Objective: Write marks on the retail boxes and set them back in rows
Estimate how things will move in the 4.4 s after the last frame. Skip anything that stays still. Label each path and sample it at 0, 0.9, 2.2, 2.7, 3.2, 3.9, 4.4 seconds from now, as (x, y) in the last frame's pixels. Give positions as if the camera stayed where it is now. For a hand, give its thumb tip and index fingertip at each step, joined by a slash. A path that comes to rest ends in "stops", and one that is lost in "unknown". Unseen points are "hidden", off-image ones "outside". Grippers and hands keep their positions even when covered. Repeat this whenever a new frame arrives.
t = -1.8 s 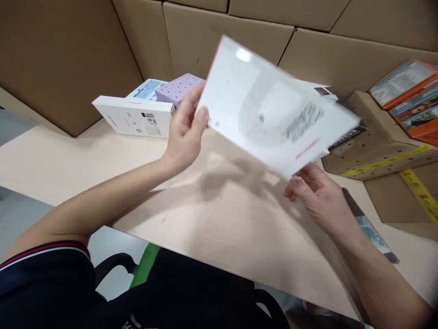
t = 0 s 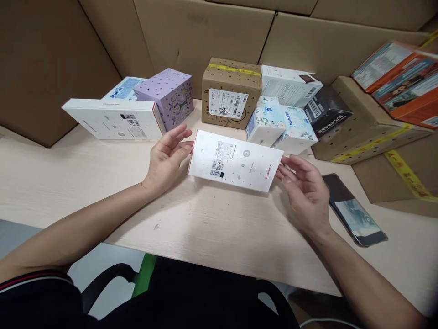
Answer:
white power bank box: (235, 162) (245, 163) (252, 187) stops
black and grey pen: (292, 174) (296, 179) (308, 184) (326, 173) (347, 165) (331, 186) (331, 191)
left hand: (194, 149)/(188, 129) (206, 173)/(206, 133) (217, 214)/(232, 207) (217, 212)/(231, 207) (219, 210)/(231, 206) stops
right hand: (282, 177)/(287, 158) (284, 178)/(286, 174) (273, 173)/(274, 176) (295, 166)/(293, 161) (309, 172)/(306, 151) (320, 186)/(324, 147) (285, 172)/(273, 175)

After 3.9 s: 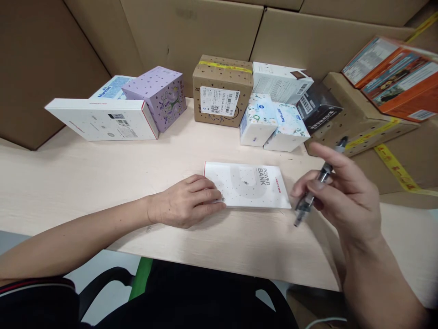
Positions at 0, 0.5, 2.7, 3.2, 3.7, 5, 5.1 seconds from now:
white power bank box: (246, 186) (245, 185) (232, 165) (233, 164) (202, 153) (232, 159) (232, 159)
black and grey pen: (320, 182) (320, 187) (288, 180) stops
black smartphone in clear case: (344, 208) (344, 208) (334, 199) (346, 198) (234, 184) (231, 197) (231, 197)
left hand: (213, 208)/(224, 205) (214, 208)/(225, 206) (204, 184)/(214, 180) (205, 184)/(215, 179) (206, 186)/(213, 181) (207, 189)/(211, 184) (207, 189)/(210, 184)
right hand: (311, 182)/(313, 143) (276, 169)/(265, 173) (325, 207)/(355, 187) (339, 195)/(341, 178) (261, 164)/(219, 176) (248, 179)/(212, 191) (248, 178)/(212, 190)

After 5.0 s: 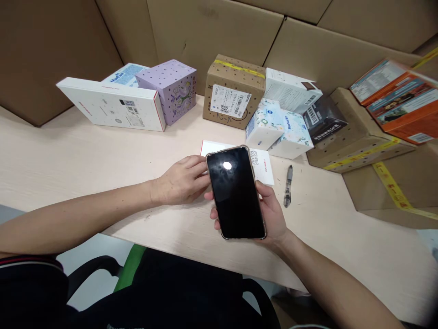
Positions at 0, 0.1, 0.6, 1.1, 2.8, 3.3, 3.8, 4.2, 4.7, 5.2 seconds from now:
white power bank box: (237, 159) (237, 159) (237, 159) (214, 159) (98, 115) (106, 116) stops
small brown carton with yellow tape and shipping label: (234, 92) (234, 92) (234, 92) (234, 92) (234, 92) (236, 89) (224, 132) (226, 140) (238, 147) (233, 145)
black smartphone in clear case: (235, 193) (235, 193) (239, 192) hidden (321, 197) (332, 209) stops
left hand: (209, 185)/(213, 180) (209, 185)/(212, 181) (210, 184)/(213, 179) (206, 169)/(195, 163) (164, 136)/(170, 116) (219, 70)/(225, 89) (167, 123)/(179, 128) (170, 135)/(189, 132) (175, 161)/(184, 139) (173, 155)/(184, 151)

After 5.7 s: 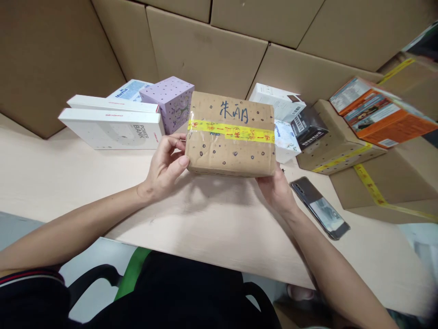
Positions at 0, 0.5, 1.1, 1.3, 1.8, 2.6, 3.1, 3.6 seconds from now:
small brown carton with yellow tape and shipping label: (231, 134) (238, 160) (232, 158) (232, 157) (232, 155) stops
black and grey pen: (281, 187) (281, 187) (281, 187) (281, 189) (301, 167) (369, 138) (353, 143) (351, 141)
left hand: (187, 160)/(184, 151) (195, 194)/(190, 167) (193, 189)/(185, 192) (207, 204)/(206, 212) (251, 190)/(258, 189) (249, 190)/(256, 190) (251, 192)/(252, 191) (251, 192)/(253, 191)
right hand: (270, 160)/(253, 157) (281, 161)/(260, 159) (272, 169)/(272, 169) (274, 183)/(278, 179) (294, 164)/(296, 155) (314, 132)/(300, 141) (288, 150)/(277, 157) (285, 149)/(276, 156)

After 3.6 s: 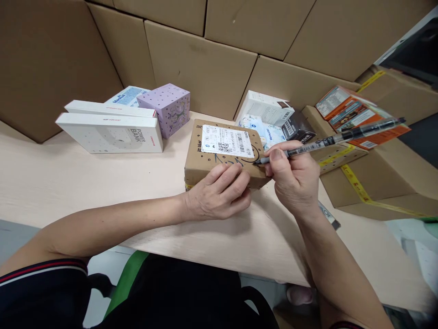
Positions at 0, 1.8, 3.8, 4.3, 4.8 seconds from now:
black and grey pen: (328, 141) (264, 184) stops
black smartphone in clear case: (328, 216) (307, 204) (246, 182) (245, 183) (258, 184)
left hand: (245, 192)/(246, 191) (234, 177)/(242, 178) unknown
right hand: (274, 150)/(267, 157) (300, 207)/(310, 192) (265, 160)/(222, 164) (266, 160)/(224, 164) (283, 162)/(239, 156)

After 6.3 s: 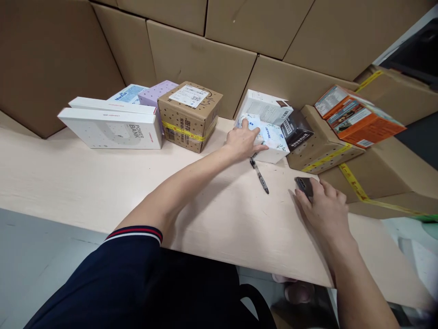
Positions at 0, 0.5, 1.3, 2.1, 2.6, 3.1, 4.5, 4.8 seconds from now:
floral tissue pack: (250, 131) (232, 170) (228, 176) (231, 173) (230, 174) (230, 181) (234, 186) (234, 186)
black and grey pen: (259, 176) (259, 176) (259, 176) (265, 179) (267, 180) hidden (290, 175) (286, 173)
black smartphone in clear case: (306, 188) (318, 201) stops
left hand: (265, 145)/(257, 132) (211, 179)/(226, 143) (201, 172)/(206, 155) (204, 184)/(208, 154) (205, 191)/(207, 147) (200, 184)/(216, 167) (218, 208)/(235, 200) (218, 207)/(233, 200)
right hand: (298, 189)/(309, 179) (273, 177)/(266, 174) (261, 176)/(250, 175) (265, 176)/(258, 170) (261, 179)/(263, 180) unknown

